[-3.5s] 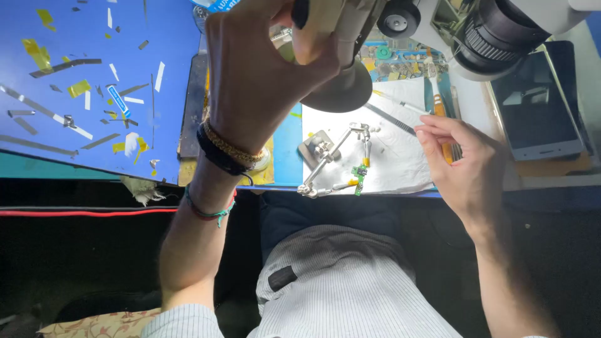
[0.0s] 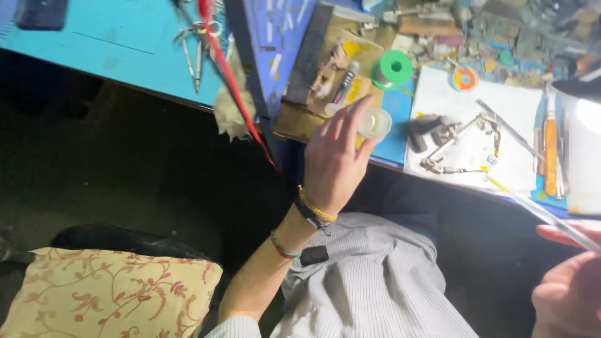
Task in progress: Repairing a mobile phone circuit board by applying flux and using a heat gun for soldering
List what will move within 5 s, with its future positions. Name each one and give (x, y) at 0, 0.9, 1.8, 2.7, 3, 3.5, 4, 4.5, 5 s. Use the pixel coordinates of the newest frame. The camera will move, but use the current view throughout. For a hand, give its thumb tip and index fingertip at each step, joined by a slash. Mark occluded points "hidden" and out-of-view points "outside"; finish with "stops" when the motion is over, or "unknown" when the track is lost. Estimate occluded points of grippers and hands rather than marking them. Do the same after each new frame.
thin syringe with yellow tip: hidden (481, 196) (475, 194) (548, 224) (581, 240) (561, 212) (549, 214) (545, 212) (544, 211)
small clear flux jar: (374, 124) (410, 156) (420, 157) (372, 115) (364, 102) stops
left hand: (379, 136)/(371, 95) (402, 156)/(414, 134) (413, 150)/(429, 139) (391, 119)/(375, 99) (381, 110)/(362, 77) (466, 181)/(461, 160) (462, 171)/(462, 161) stops

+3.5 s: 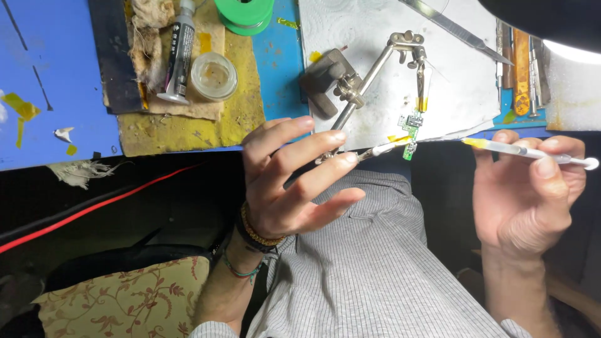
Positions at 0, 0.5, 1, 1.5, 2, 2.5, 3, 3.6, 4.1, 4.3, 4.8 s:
thin syringe with yellow tip: (526, 152) (511, 157) (505, 156) (503, 155) (505, 155) (508, 155) (505, 165) (509, 173) (508, 170) (501, 170) (514, 174)
left hand: (356, 195)/(347, 159) (361, 162)/(357, 149) stops
right hand: (538, 163)/(549, 149) (521, 165)/(531, 154) (514, 165)/(523, 154) (512, 164)/(520, 154) (515, 165)/(524, 154) (519, 164)/(528, 153) (516, 176)/(528, 162) (519, 183)/(536, 175) (517, 182)/(535, 173) (510, 182)/(527, 172) (537, 192)/(559, 184)

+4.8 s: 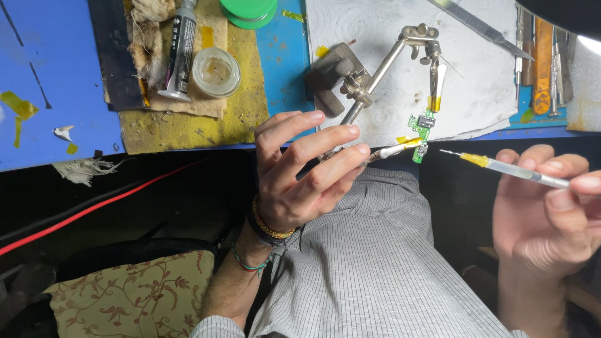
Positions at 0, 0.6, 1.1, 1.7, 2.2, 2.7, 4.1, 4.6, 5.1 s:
thin syringe with yellow tip: (531, 176) (554, 172) (522, 183) (519, 179) (507, 221) (466, 224) (460, 224) stops
right hand: (554, 196)/(580, 188) outside/(584, 179) (556, 203)/(570, 189) (549, 196)/(563, 183) (543, 282)/(567, 278) (487, 259)/(489, 294) (483, 262)/(482, 287) (481, 265)/(482, 288) (484, 257)/(486, 284)

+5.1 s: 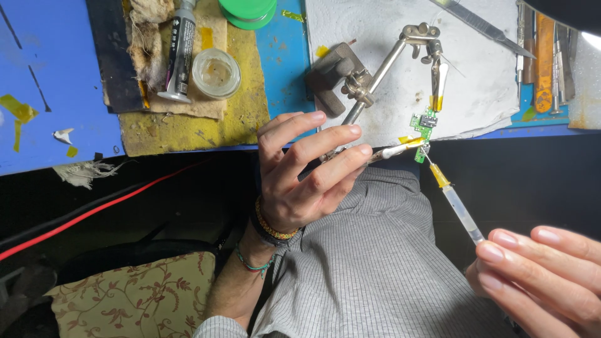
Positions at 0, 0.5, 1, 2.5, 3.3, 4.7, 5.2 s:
thin syringe with yellow tip: (465, 220) (465, 220) (565, 179) (496, 64) hidden hidden hidden
left hand: (364, 161)/(365, 152) (366, 160)/(365, 152) (365, 160)/(369, 149) (373, 258)/(379, 244) outside outside outside
right hand: (489, 254)/(491, 281) (486, 259)/(491, 281) (555, 227)/(564, 248) (554, 93)/(565, 76) (355, 195)/(361, 186) (357, 174)/(358, 165) (355, 174)/(356, 164)

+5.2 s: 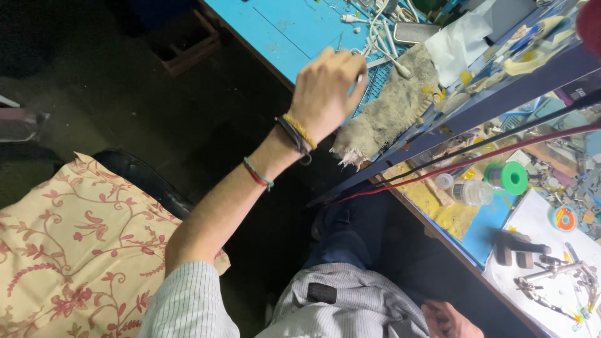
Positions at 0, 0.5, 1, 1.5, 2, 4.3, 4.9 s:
dirty grey frayed rag: (393, 108) (407, 93) (407, 94) (414, 88) (414, 88) hidden hidden
dark tweezers: hidden hidden (370, 112) hidden hidden (285, 91) hidden
left hand: (365, 75)/(359, 79) (375, 124)/(371, 115) (379, 161)/(408, 137) (385, 118)/(388, 97) (400, 128)/(401, 127) (279, 114)/(271, 111) outside
right hand: (423, 308)/(426, 302) (416, 311)/(419, 302) (418, 307)/(419, 302) (416, 310)/(418, 305) (414, 310)/(416, 307) (445, 337)/(437, 330) outside

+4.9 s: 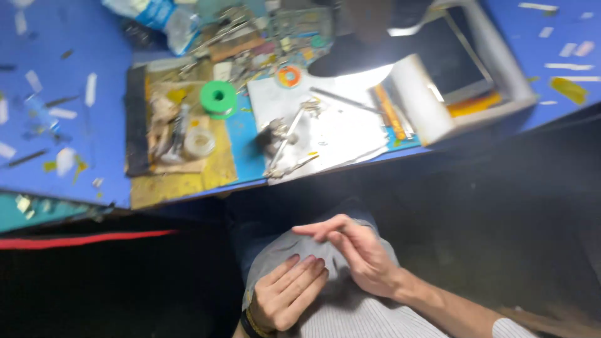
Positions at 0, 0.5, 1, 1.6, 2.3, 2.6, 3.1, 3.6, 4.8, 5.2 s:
metal helping-hands stand with clipped green circuit board: (287, 137) (287, 137) (287, 137) (287, 137) (289, 132) (283, 134) (272, 130) (301, 142) stops
hot air gun with grey handle: hidden hidden (489, 241) (399, 237) (390, 230) (389, 235) (386, 235) (385, 237) (383, 236) (379, 230)
left hand: (314, 280)/(321, 269) (327, 252)/(340, 249) (364, 269)/(365, 235) (265, 184)/(270, 155) (284, 136)/(279, 124) (275, 129)/(274, 117) (265, 126)/(265, 115) (260, 113)/(276, 101) (272, 84)/(272, 88) (276, 160)/(278, 125)
right hand: (335, 236)/(320, 240) outside (444, 261)/(430, 227) (343, 236)/(351, 221) (339, 229)/(347, 214) (338, 232)/(346, 216) (337, 232)/(345, 216) (336, 234)/(344, 217) (334, 236)/(341, 219) (331, 231)/(339, 215)

